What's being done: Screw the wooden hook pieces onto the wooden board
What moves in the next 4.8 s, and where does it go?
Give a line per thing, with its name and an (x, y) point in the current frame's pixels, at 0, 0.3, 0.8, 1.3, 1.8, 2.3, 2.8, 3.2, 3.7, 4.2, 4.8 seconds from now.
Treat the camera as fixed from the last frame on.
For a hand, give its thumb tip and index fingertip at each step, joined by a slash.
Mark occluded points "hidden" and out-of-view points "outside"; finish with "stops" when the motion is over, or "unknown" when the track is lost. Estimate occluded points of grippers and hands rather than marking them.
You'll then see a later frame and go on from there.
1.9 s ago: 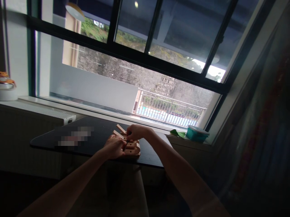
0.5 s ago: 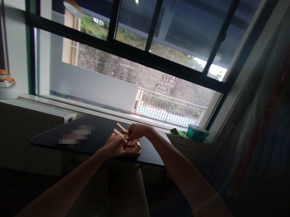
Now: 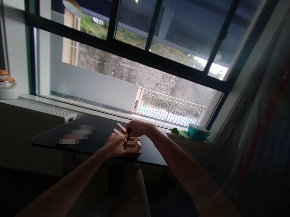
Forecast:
right hand: (132, 136)/(127, 135) (131, 137)/(131, 137) (130, 136)/(127, 136) (127, 135)/(127, 135) (127, 135)/(127, 135) (128, 136)/(128, 136) (126, 134)/(128, 135) (130, 135)/(127, 134) stops

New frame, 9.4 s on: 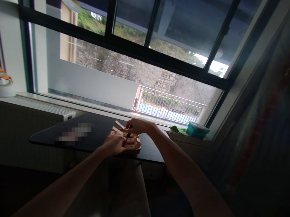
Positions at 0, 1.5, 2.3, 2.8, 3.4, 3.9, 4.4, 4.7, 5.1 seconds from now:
left hand: (129, 147)/(125, 146) (130, 147)/(127, 145) (129, 147)/(126, 145) (128, 147)/(125, 146) (129, 147)/(127, 145) (129, 147)/(126, 146) (122, 145)/(126, 140) (117, 143)/(114, 134) (123, 149)/(123, 146)
right hand: (129, 133)/(126, 131) (127, 132)/(128, 133) (126, 131)/(128, 133) (126, 133)/(128, 132) (127, 131)/(131, 134) (129, 135)/(128, 134) (128, 134)/(131, 135) (129, 134)/(128, 132) (129, 132)/(126, 134)

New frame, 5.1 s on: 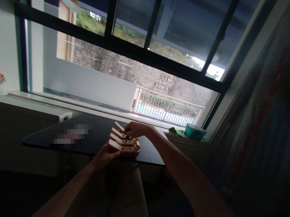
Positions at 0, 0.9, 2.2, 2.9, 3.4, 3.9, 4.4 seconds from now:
left hand: (122, 151)/(121, 149) (123, 151)/(125, 144) (123, 151)/(126, 142) (123, 151)/(125, 144) (123, 151)/(124, 145) (123, 151)/(126, 142) (123, 151)/(125, 144)
right hand: (127, 134)/(125, 136) (129, 137)/(126, 135) (126, 132)/(128, 135) (129, 142)/(127, 140) (130, 138)/(125, 139) (126, 138)/(128, 136) (127, 138)/(124, 139)

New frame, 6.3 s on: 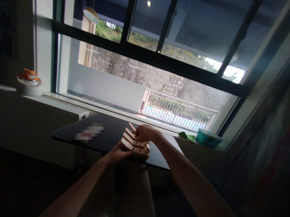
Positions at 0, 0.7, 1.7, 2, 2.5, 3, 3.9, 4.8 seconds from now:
wooden hook rack: (135, 143) (135, 144) (135, 143) (135, 143) (135, 143) (135, 143) (136, 143) (140, 138)
small black screwdriver: (137, 139) (138, 140) (137, 140) (138, 142) (137, 141) (138, 142) hidden (144, 134)
left hand: (134, 153)/(135, 148) (134, 152)/(135, 148) (133, 153)/(135, 149) (134, 152)/(135, 147) (134, 152)/(136, 145) (135, 152)/(137, 144) (135, 152)/(136, 146) (130, 140)/(134, 135)
right hand: (137, 138)/(136, 138) (141, 140)/(137, 140) (142, 141)/(137, 141) (141, 142)/(141, 141) (143, 142)/(137, 141) (140, 144)/(139, 142) unknown

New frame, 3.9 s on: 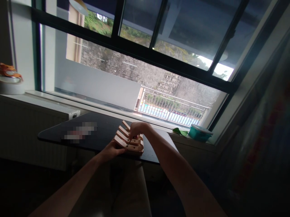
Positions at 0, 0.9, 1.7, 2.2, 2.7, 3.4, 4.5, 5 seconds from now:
wooden hook rack: (129, 140) (134, 136) (135, 136) (131, 131) (129, 129) stops
small black screwdriver: hidden (138, 131) (140, 149) (131, 145) (131, 142) (131, 142) (131, 140) (129, 139)
left hand: (128, 150)/(130, 143) (123, 138)/(128, 133) (128, 141)/(127, 134) (122, 137)/(120, 129) (123, 136)/(120, 130) (123, 136)/(121, 132) stops

